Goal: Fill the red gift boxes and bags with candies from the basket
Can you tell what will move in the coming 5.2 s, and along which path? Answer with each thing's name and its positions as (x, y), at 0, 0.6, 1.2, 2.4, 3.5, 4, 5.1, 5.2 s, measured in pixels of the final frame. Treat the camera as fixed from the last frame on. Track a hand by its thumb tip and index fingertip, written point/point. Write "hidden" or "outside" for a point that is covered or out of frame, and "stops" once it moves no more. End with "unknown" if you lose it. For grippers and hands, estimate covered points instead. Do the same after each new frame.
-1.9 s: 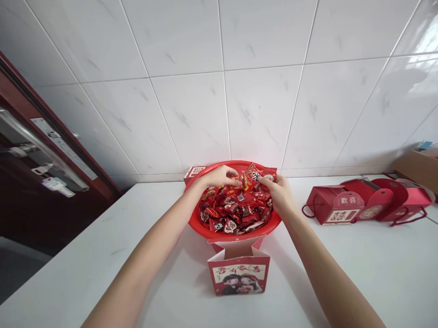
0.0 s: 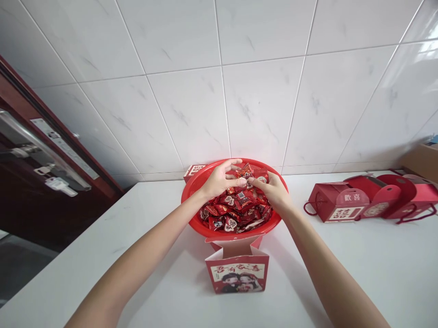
red gift bag with cartoon wedding couple: (237, 270) (237, 270) (237, 270) (237, 270) (237, 270) (237, 270) (245, 286) (245, 288)
handful of red wrapped candies: (257, 176) (260, 172) (260, 173) (260, 174) (246, 180) (269, 179) (256, 245) (257, 248)
left hand: (248, 183)/(243, 162) (229, 211)/(242, 197) (230, 196)/(235, 199) (235, 172)/(234, 168) (223, 187)/(225, 177) (216, 253)/(228, 269) (227, 283)/(220, 262) (226, 289)/(226, 263)
right hand: (246, 177)/(255, 180) (255, 173)/(261, 176) (255, 173)/(262, 177) (255, 173)/(259, 175) (233, 187)/(244, 174) (258, 186)/(265, 171) (259, 245)/(237, 246) (261, 251)/(238, 255)

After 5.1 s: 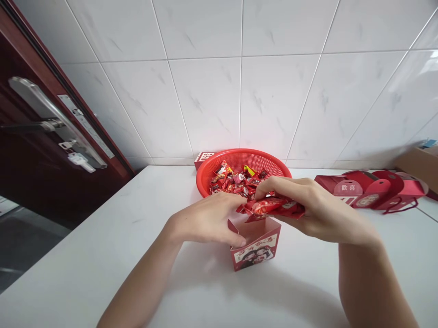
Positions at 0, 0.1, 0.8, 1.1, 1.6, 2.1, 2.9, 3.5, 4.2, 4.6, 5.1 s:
red gift bag with cartoon wedding couple: (255, 246) (254, 247) (261, 262) (260, 264) (257, 261) (260, 257) (253, 259) (256, 246) (255, 244) (255, 243) (262, 243)
handful of red wrapped candies: (272, 207) (273, 209) (265, 251) (261, 252) (256, 247) (272, 234) (251, 252) (252, 239) hidden hidden hidden
left hand: (243, 240)/(237, 225) (242, 243)/(241, 226) (262, 268)/(255, 253) (259, 267)/(256, 249) (260, 261)/(250, 252) (256, 269)/(249, 262) (258, 261)/(251, 249) (240, 242)/(267, 219) (258, 227)/(268, 215) (246, 217)/(256, 202) (251, 211)/(259, 206)
right hand: (273, 208)/(258, 206) (274, 213)/(259, 212) (294, 244)/(277, 255) (292, 245)/(275, 257) (272, 237)/(269, 251) (288, 238)/(279, 239) (267, 249)/(260, 263) (293, 228)/(290, 225) (277, 227)/(278, 223) (281, 225)/(283, 226) (285, 225)/(284, 226)

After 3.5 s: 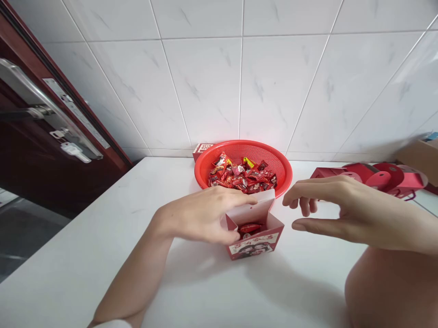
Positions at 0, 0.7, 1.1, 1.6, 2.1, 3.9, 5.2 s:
red gift bag with cartoon wedding couple: (254, 235) (253, 236) (253, 235) (260, 235) (263, 236) outside hidden
left hand: (238, 232)/(266, 209) (256, 217)/(267, 206) (244, 207)/(254, 193) (250, 202)/(258, 196) (254, 205)/(263, 202) (269, 207)/(261, 206) unknown
right hand: (291, 219)/(289, 215) (275, 217)/(276, 213) (279, 216)/(281, 216) (283, 216)/(282, 217) (287, 214)/(285, 207) outside (323, 208)/(325, 202)

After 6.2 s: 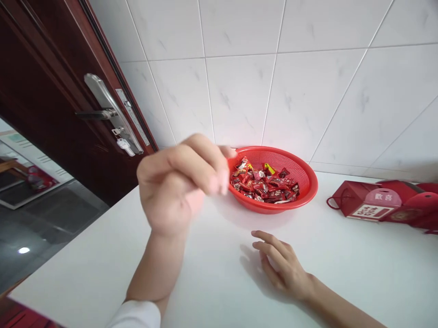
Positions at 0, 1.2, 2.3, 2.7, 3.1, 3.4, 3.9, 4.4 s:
red gift box with cord handles and gold emblem: hidden hidden (157, 217) (218, 211) (219, 210) (246, 229) (260, 230) (253, 234)
red gift box with rounded flaps: hidden hidden (100, 247) (193, 192) (197, 182) stops
right hand: (268, 252)/(253, 247) (263, 250)/(252, 253) (263, 250)/(254, 256) (262, 250)/(253, 253) (262, 245)/(252, 239) (267, 238)/(263, 222) (279, 235)/(277, 227) (289, 242)/(292, 242)

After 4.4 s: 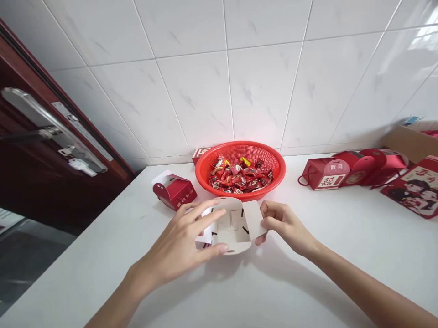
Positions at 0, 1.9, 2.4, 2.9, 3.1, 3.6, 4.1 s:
red gift box with cord handles and gold emblem: (229, 227) (231, 235) stops
red LOVE snack packet: hidden (247, 158) (244, 153) (239, 146) (234, 152) (231, 155) (231, 155)
bunch of candies with red and yellow packet: hidden hidden hidden hidden hidden (255, 165) (249, 158)
left hand: (225, 242)/(225, 213) (246, 156)/(245, 157) unknown
right hand: (262, 225)/(264, 225) (251, 228)/(258, 232) (270, 181)/(269, 189) (249, 140)/(253, 147) (258, 142)/(260, 143) (261, 142)/(261, 142) (255, 151)/(257, 148)

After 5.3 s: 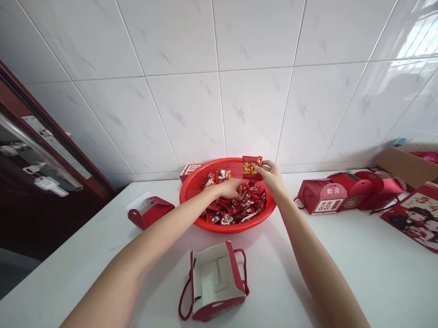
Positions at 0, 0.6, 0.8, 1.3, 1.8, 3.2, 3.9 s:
bunch of candies with red and yellow packet: (252, 166) (248, 179) (250, 188) stops
left hand: (241, 200)/(249, 192) (233, 173)/(235, 177) (237, 188)/(238, 187) (241, 175)/(242, 168) (233, 180)/(239, 179) (221, 195)/(223, 196) (220, 212)/(227, 208)
right hand: (252, 165)/(257, 165) (249, 176)/(252, 170) (248, 178)/(249, 173) (244, 173)/(244, 173) (244, 171)/(243, 175) (244, 177)/(246, 174) (244, 178)/(242, 173)

